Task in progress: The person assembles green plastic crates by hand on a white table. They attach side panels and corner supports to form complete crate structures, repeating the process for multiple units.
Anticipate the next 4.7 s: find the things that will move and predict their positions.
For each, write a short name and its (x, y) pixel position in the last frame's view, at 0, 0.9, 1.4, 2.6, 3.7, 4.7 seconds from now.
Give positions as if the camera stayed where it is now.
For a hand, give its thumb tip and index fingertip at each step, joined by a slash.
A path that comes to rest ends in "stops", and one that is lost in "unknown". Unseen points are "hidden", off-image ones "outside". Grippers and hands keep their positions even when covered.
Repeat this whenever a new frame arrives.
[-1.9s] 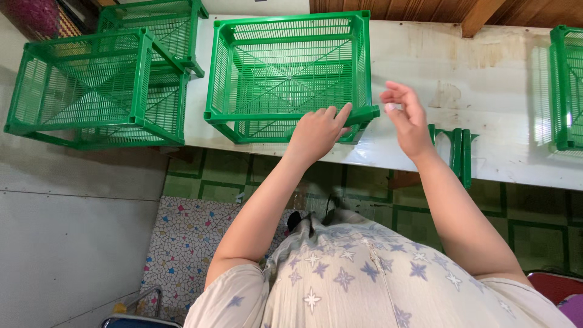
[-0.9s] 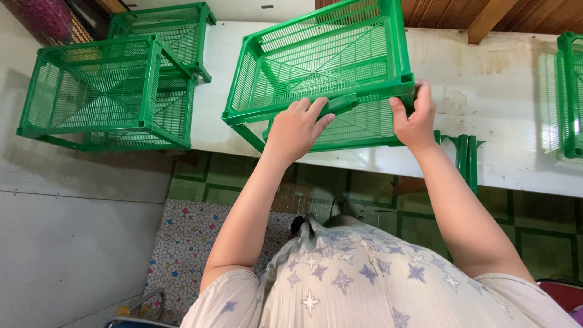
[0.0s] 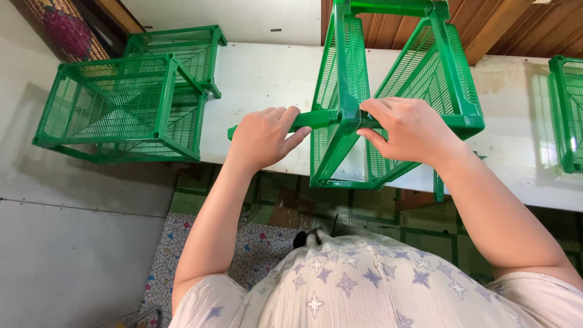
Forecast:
green two-tier plastic crate rack: (392, 96) (388, 87) (391, 82) (389, 79) (389, 82) (400, 79)
green plastic corner post: (282, 125) (281, 138) (288, 134) (288, 127) (287, 126) (292, 122)
left hand: (308, 129)/(293, 113) (314, 146)/(292, 133) (320, 141)/(298, 130) (321, 138)/(301, 123) (325, 135)/(302, 122) (329, 133)/(311, 119)
right hand: (360, 133)/(365, 108) (340, 151)/(368, 123) (341, 144)/(371, 116) (339, 140)/(372, 125) stops

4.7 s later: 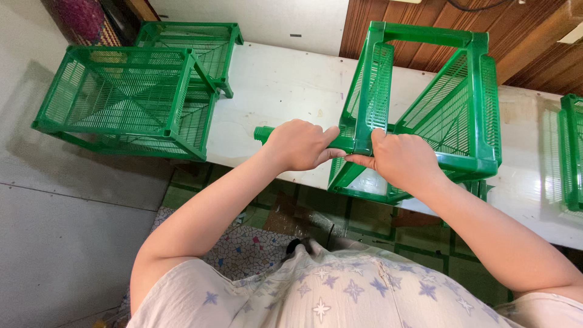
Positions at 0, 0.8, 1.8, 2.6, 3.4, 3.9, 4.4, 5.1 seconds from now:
green two-tier plastic crate rack: (417, 109) (414, 110) (400, 112) (395, 100) (376, 109) (374, 108) (384, 105) (384, 105)
green plastic corner post: (303, 138) (301, 138) (280, 140) (287, 165) (289, 171) (286, 169) (292, 171) (292, 171)
left hand: (340, 155)/(323, 137) (343, 156)/(318, 136) (350, 84)/(355, 82) (326, 140)/(327, 118) (316, 161)/(316, 152) (324, 166)/(318, 142) (373, 183)/(373, 166) (389, 194)/(401, 178)
right hand: (348, 161)/(386, 152) (345, 161)/(379, 147) (450, 99)/(459, 96) (417, 155)/(430, 156) (387, 175)/(396, 176) (386, 177)/(393, 175) (417, 204)/(430, 193) (416, 215)/(429, 207)

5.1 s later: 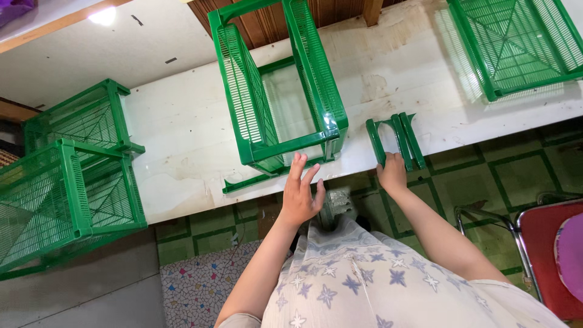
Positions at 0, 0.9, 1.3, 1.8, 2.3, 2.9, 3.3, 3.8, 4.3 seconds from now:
green two-tier plastic crate rack: (281, 89) (281, 89) (281, 89) (281, 89) (274, 86) (272, 91) (267, 91) (263, 90) (261, 95)
green plastic corner post: (376, 144) (348, 116) (246, 189) (206, 207) (190, 179) (184, 171) (189, 177) (180, 177) (189, 184)
left hand: (320, 180)/(317, 165) (303, 188)/(303, 177) (281, 196)/(278, 178) (246, 194)/(230, 170) (221, 171)/(211, 162) (219, 168)/(210, 158) (221, 175)/(208, 168) (215, 177)/(199, 169) (224, 182)/(210, 175)
right hand: (378, 166)/(387, 152) (369, 132)/(373, 115) (299, 174)/(279, 163) (257, 199)/(242, 173) (254, 174)/(251, 137) (245, 167)/(262, 138) (241, 177)/(261, 149) (233, 180)/(259, 155) (238, 179)/(264, 158)

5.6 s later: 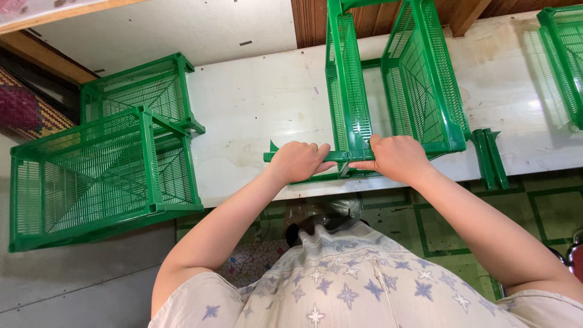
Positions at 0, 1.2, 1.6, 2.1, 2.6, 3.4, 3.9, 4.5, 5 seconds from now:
green two-tier plastic crate rack: (394, 89) (402, 87) (398, 88) (398, 84) (406, 80) stops
green plastic corner post: (302, 157) (310, 159) (309, 160) (310, 155) (318, 154) stops
green plastic corner post: (485, 159) (485, 159) (485, 159) (485, 159) (485, 159) (485, 159) (486, 146) (473, 108) (415, 115)
left hand: (333, 165)/(313, 156) (338, 169)/(322, 158) (340, 168)/(321, 160) (348, 167)/(327, 150) (430, 170)/(437, 137) (459, 169)/(470, 140) (460, 165)/(470, 137) (446, 147)/(471, 114) (390, 127)/(380, 114)
right hand: (353, 168)/(383, 152) (355, 170)/(385, 155) (354, 169)/(384, 154) (355, 165)/(383, 148) (475, 127)/(486, 116) (461, 174)/(476, 162) (477, 162)/(488, 156) (475, 131)/(487, 113) (444, 116)/(439, 96)

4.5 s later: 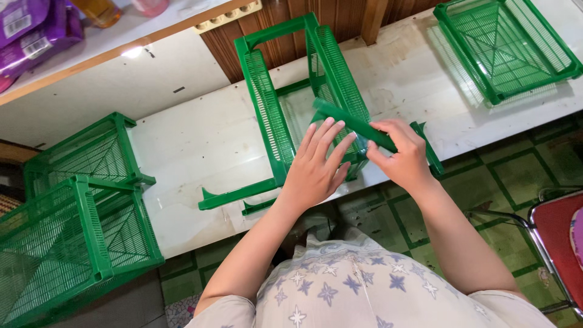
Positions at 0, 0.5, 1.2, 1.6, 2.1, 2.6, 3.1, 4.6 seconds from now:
green two-tier plastic crate rack: (301, 105) (301, 105) (321, 104) (314, 106) (320, 102) (299, 97) (305, 102) (283, 119)
green plastic corner post: (262, 206) (262, 206) (275, 204) (261, 184) (240, 154) (228, 145) (226, 142) (195, 160)
green plastic corner post: (237, 195) (237, 195) (264, 188) (255, 211) (243, 217) (243, 214) (247, 213) (236, 220)
green plastic corner post: (357, 126) (305, 145) (264, 96) (264, 115) (271, 179) (275, 201) (280, 206) (194, 204)
left hand: (347, 165)/(352, 133) (302, 153)/(289, 143) (286, 131)/(273, 118) (280, 150)/(269, 135) (269, 184)/(265, 173) (266, 195)/(266, 190) (272, 201)/(273, 194) (231, 194)/(212, 189)
right hand: (373, 142)/(374, 125) (335, 137)/(328, 119) (356, 92)/(357, 79) (359, 109)/(361, 92) (357, 155)/(369, 144) (341, 160)/(346, 155) (342, 168)/(346, 161) (266, 188)/(282, 150)

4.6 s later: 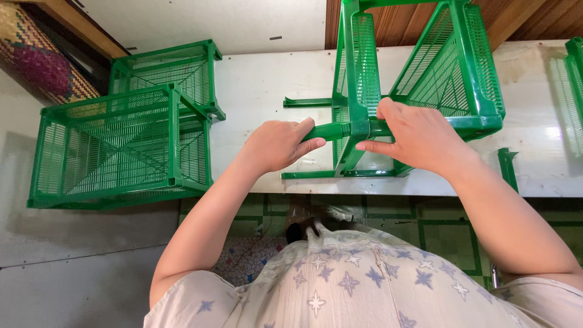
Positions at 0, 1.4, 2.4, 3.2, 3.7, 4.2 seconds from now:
green two-tier plastic crate rack: (412, 87) (423, 87) (421, 82) (421, 79) (425, 76) (426, 81)
left hand: (323, 143)/(301, 133) (332, 140)/(306, 126) (341, 142)/(318, 126) (342, 142)/(316, 130) (343, 139)/(317, 127) (353, 143)/(321, 105)
right hand: (360, 148)/(389, 118) (362, 145)/(398, 129) (364, 150)/(399, 134) (359, 147)/(395, 133) (359, 142)/(396, 129) (359, 137)/(393, 116)

